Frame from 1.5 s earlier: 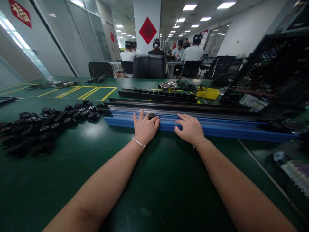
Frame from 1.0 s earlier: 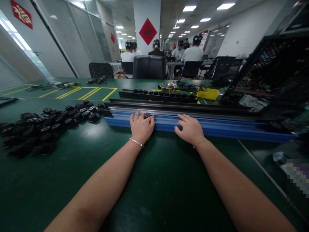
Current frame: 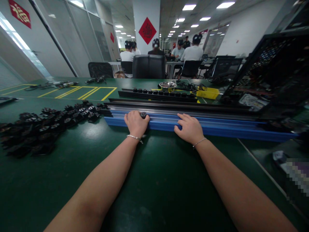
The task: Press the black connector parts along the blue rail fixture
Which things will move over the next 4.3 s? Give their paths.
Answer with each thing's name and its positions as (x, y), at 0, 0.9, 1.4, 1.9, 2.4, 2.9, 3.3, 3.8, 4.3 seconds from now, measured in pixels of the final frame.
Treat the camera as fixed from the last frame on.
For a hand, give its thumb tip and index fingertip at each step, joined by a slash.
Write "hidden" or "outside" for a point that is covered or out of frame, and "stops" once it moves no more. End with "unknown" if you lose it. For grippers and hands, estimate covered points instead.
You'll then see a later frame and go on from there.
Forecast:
black plastic connector part: (143, 115) (137, 115) (132, 114) (130, 114) (128, 114) (125, 113) (123, 113) (122, 113) (119, 113)
left hand: (146, 115)/(142, 115) (139, 115)/(135, 115) (135, 114)/(131, 114) (133, 114)/(129, 114) (131, 114)/(127, 113) (129, 113)/(125, 113) (127, 113)/(123, 113) (126, 113)/(122, 112) (123, 113)/(119, 111)

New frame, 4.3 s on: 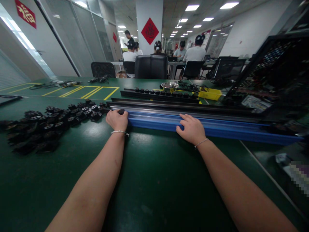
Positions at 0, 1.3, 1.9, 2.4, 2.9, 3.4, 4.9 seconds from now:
black plastic connector part: (121, 112) (118, 111) (116, 111) (115, 111) (114, 111) (110, 110) (88, 115)
left hand: (125, 112)/(121, 111) (120, 112)/(117, 110) (119, 111)/(116, 110) (118, 111)/(115, 110) (117, 111)/(115, 110) (114, 111)/(112, 110) (97, 113)/(96, 114)

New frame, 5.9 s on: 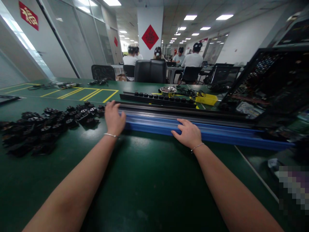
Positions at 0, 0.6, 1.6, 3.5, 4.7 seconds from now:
black plastic connector part: (272, 135) hidden (267, 136) (241, 130) (221, 126)
left hand: (123, 113)/(121, 106) (151, 123)/(149, 127) stops
right hand: (173, 131)/(177, 131) (230, 125)/(245, 119) (253, 139)/(272, 135) (233, 129)/(240, 130) (215, 124)/(223, 129)

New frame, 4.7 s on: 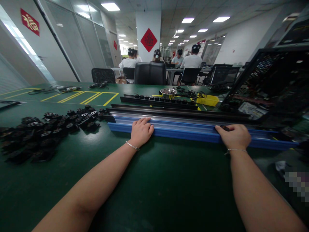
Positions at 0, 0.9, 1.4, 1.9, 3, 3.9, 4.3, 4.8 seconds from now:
black plastic connector part: (225, 128) (217, 128) (212, 127) (207, 126) (203, 126) (195, 125) (193, 125) (191, 125)
right hand: (218, 126)/(226, 131) (210, 126)/(219, 131) (205, 125)/(213, 130) (200, 125)/(208, 129) (195, 128)/(206, 131) (188, 127)/(197, 129) (187, 126)/(195, 129) (185, 126)/(193, 129)

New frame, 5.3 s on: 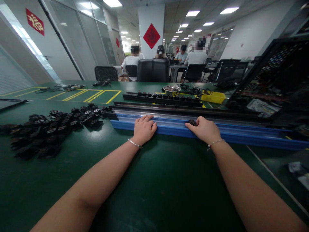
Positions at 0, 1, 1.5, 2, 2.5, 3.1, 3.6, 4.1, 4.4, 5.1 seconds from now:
black plastic connector part: (192, 122) (187, 123) (183, 122) (178, 122) (176, 123) (170, 122) (166, 121) (165, 121) (163, 121) (159, 121)
left hand: (156, 123)/(154, 127) (156, 123)/(155, 127) (156, 123)/(155, 127) (156, 123)/(154, 126) (156, 123)/(154, 125) (160, 127)/(161, 118) (163, 135)/(171, 123) (162, 136)/(170, 124) (163, 136)/(169, 122) (161, 133)/(164, 123)
right hand: (186, 124)/(195, 126) (185, 125)/(192, 127) (184, 126)/(187, 125) (183, 126)/(183, 124) (180, 127)/(180, 123) (175, 130)/(175, 123) (171, 132)/(171, 122) (171, 133)/(170, 122) (170, 132)/(169, 123) (171, 133)/(171, 125)

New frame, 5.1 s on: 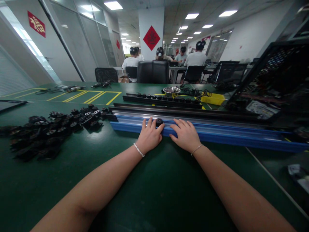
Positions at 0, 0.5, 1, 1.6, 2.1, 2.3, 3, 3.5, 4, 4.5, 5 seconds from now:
black plastic connector part: (159, 122) (156, 122) (149, 121) (145, 120) (142, 120) (138, 120) (131, 119) (124, 119) (116, 117) (113, 117) (102, 117)
left hand: (160, 135)/(164, 125) (163, 135)/(162, 122) (157, 131)/(154, 121) (155, 129)/(151, 120) (150, 126)/(148, 119) (146, 127)/(144, 119) (137, 122)/(138, 119) (129, 120)/(131, 118) (120, 118)/(123, 117) (116, 117)/(120, 117) (104, 117)/(110, 116)

